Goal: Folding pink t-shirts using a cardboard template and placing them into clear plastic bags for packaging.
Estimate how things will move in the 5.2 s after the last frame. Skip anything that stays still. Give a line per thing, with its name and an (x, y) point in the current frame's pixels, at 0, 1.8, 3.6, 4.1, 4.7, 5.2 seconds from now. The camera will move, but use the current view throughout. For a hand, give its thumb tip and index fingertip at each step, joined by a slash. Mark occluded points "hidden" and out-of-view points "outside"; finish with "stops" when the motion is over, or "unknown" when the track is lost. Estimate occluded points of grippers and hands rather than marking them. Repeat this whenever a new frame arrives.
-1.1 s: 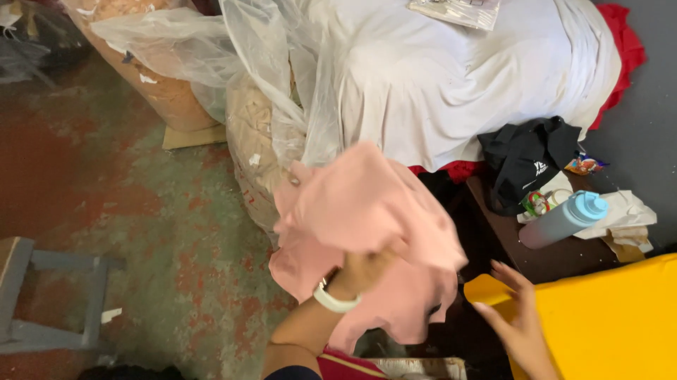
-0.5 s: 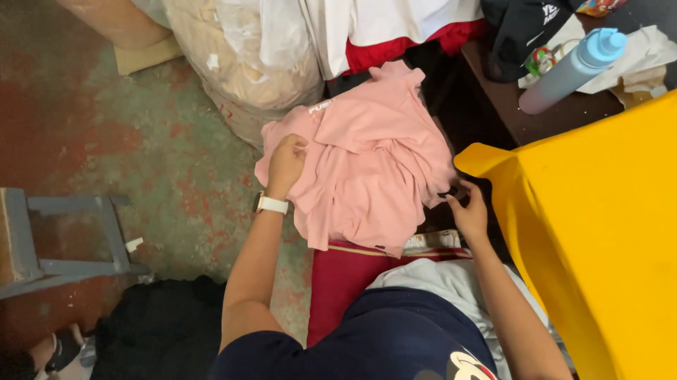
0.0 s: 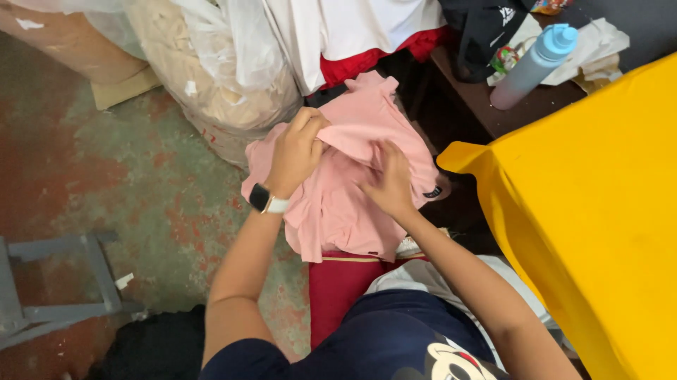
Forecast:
pink t-shirt: (349, 169) outside outside outside outside outside
right hand: (360, 181)/(380, 143) outside outside outside outside outside

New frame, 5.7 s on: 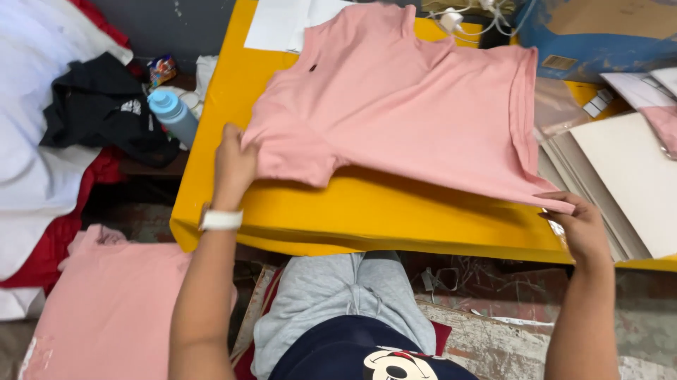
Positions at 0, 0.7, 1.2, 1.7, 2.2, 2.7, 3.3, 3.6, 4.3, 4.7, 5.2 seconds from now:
pink t-shirt: (407, 111) (378, 142) (357, 133) (336, 142) (365, 143) (371, 151) (361, 137) (364, 139) (372, 151) (376, 159) (384, 140)
left hand: (255, 143)/(242, 143) (264, 252)/(244, 252) (262, 264)/(246, 262) (252, 212)/(247, 193) (236, 187)/(228, 174) (257, 101)/(249, 90) (250, 91)/(236, 81) (269, 96)/(264, 79) (309, 66)/(304, 47) (319, 52)/(317, 44) (321, 84)/(318, 57)
right hand: (549, 212)/(539, 198) (239, 173)/(220, 171) (225, 174)/(217, 169) (404, 161)/(405, 149) (435, 142)/(435, 130) (272, 72)/(271, 66) (289, 16)/(288, 10) (316, 25)/(324, 26) (366, 36)/(362, 28) (488, 83)/(501, 85) (522, 85)/(529, 70)

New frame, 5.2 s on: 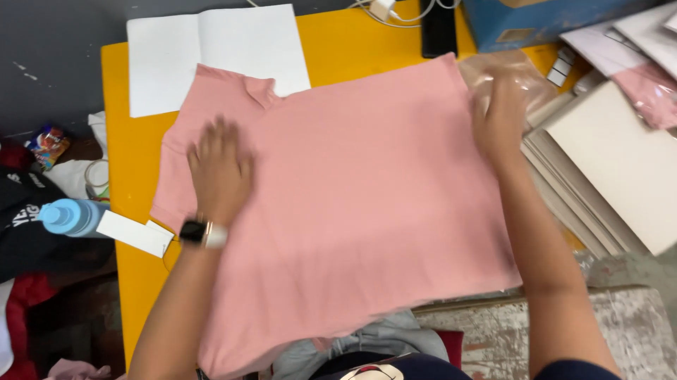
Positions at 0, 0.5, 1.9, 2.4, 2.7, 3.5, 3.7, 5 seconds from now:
pink t-shirt: (344, 201) (341, 214) (346, 221) (367, 202) (356, 204) (343, 211) (352, 210) (355, 235)
cardboard template sheet: (617, 164) (617, 164) hidden hidden hidden hidden hidden (405, 233)
left hand: (247, 155)/(232, 123) outside (210, 348)/(196, 325) (178, 201)/(162, 189) (157, 199)/(148, 194) (210, 189)/(186, 163) (215, 190)/(187, 164) (336, 316)/(324, 293)
right hand: (482, 95)/(485, 75) (582, 277)/(571, 279) (185, 171)/(169, 159) (205, 147)/(189, 135) (166, 153)/(177, 150) (214, 74)/(219, 67) (302, 153)/(288, 131) (436, 234)/(446, 204)

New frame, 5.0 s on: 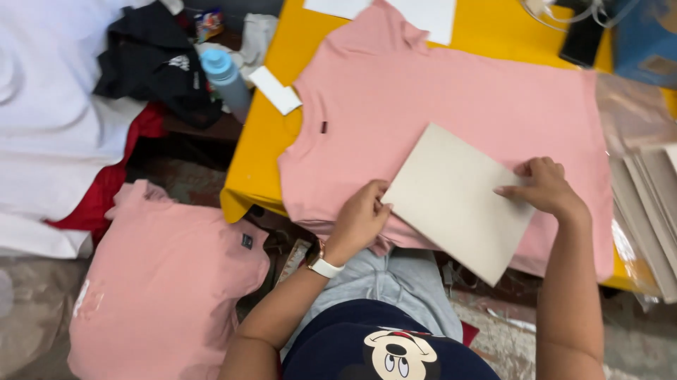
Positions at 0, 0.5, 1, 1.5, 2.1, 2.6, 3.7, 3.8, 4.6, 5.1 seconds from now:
pink t-shirt: (450, 137) (450, 137) (450, 137) (436, 149) (433, 146) (432, 140) (447, 135) (445, 136) (444, 129) (444, 120)
cardboard template sheet: (461, 203) (360, 144) (350, 139) (350, 138) (349, 136) (349, 134) (315, 92) stops
left hand: (392, 209)/(391, 187) (297, 175)/(293, 160) (273, 206)/(266, 226) (334, 246)/(330, 225) (338, 263)/(339, 235) (342, 182)/(327, 190) (340, 105)/(331, 113) (339, 104)/(331, 112) (337, 108)/(333, 113) (347, 87)/(352, 94)
right hand: (502, 193)/(521, 176) (400, 113)/(409, 96) (355, 154)/(347, 127) (347, 175)/(332, 142) (345, 176)/(328, 142) (349, 178)/(328, 144) (544, 268)/(534, 248) (575, 257)/(560, 247) (525, 139)/(551, 120) (391, 120)/(385, 105)

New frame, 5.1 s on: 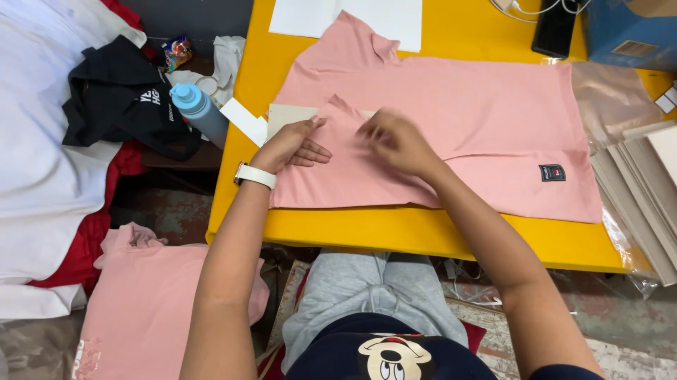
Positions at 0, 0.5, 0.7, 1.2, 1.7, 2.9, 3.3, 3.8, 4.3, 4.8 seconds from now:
pink t-shirt: (423, 137) (423, 136) (423, 138) (425, 141) (417, 132) (420, 161) (410, 163) (420, 162) (430, 168) (431, 165)
left hand: (319, 118)/(325, 120) (319, 124)/(320, 117) (317, 133)/(321, 118) (321, 138)/(318, 116) (307, 129)/(315, 116) (347, 149)/(321, 118) (346, 152)/(321, 117) (345, 150)/(323, 122) (324, 152)/(330, 149) (322, 144)/(314, 110)
right hand: (368, 145)/(360, 130) (334, 117)/(329, 110) (333, 113)/(330, 108) (335, 112)/(332, 106) (333, 35)/(337, 38) (344, 240)/(337, 238) (542, 90)/(537, 93) (565, 167)/(567, 140) (404, 173)/(379, 150) (383, 140)/(382, 122)

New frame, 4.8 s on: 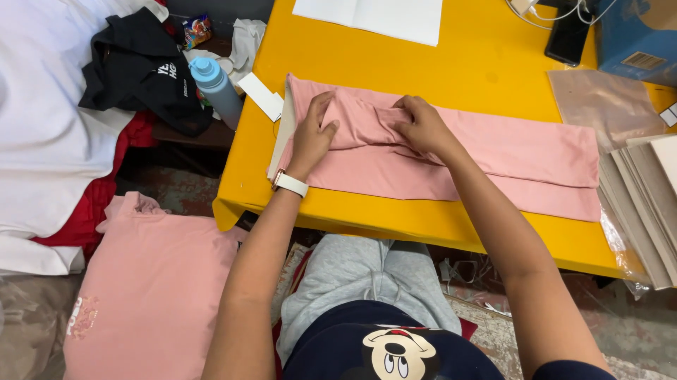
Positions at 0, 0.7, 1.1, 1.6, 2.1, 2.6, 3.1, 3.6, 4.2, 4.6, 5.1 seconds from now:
pink t-shirt: (439, 153) (436, 153) (441, 153) (444, 154) (441, 149) (437, 150) (416, 147) (406, 147) (308, 131) (308, 128) (421, 154)
left hand: (336, 123)/(332, 89) (335, 126)/(332, 102) (321, 136)/(320, 107) (302, 80)/(295, 85) (256, 132)/(239, 130) (282, 131)/(268, 117) (317, 127)/(303, 102) (334, 131)/(332, 105) (336, 141)/(328, 116) (332, 141)/(333, 125) (361, 112)/(369, 111)
right hand: (394, 126)/(395, 110) (390, 111)/(384, 105) (326, 131)/(321, 114) (321, 136)/(320, 115) (318, 143)/(310, 117) (318, 143)/(313, 119) (468, 142)/(471, 120) (554, 168)/(572, 169) (316, 11)/(309, 24) (390, 103)/(392, 97) (493, 195)/(490, 195)

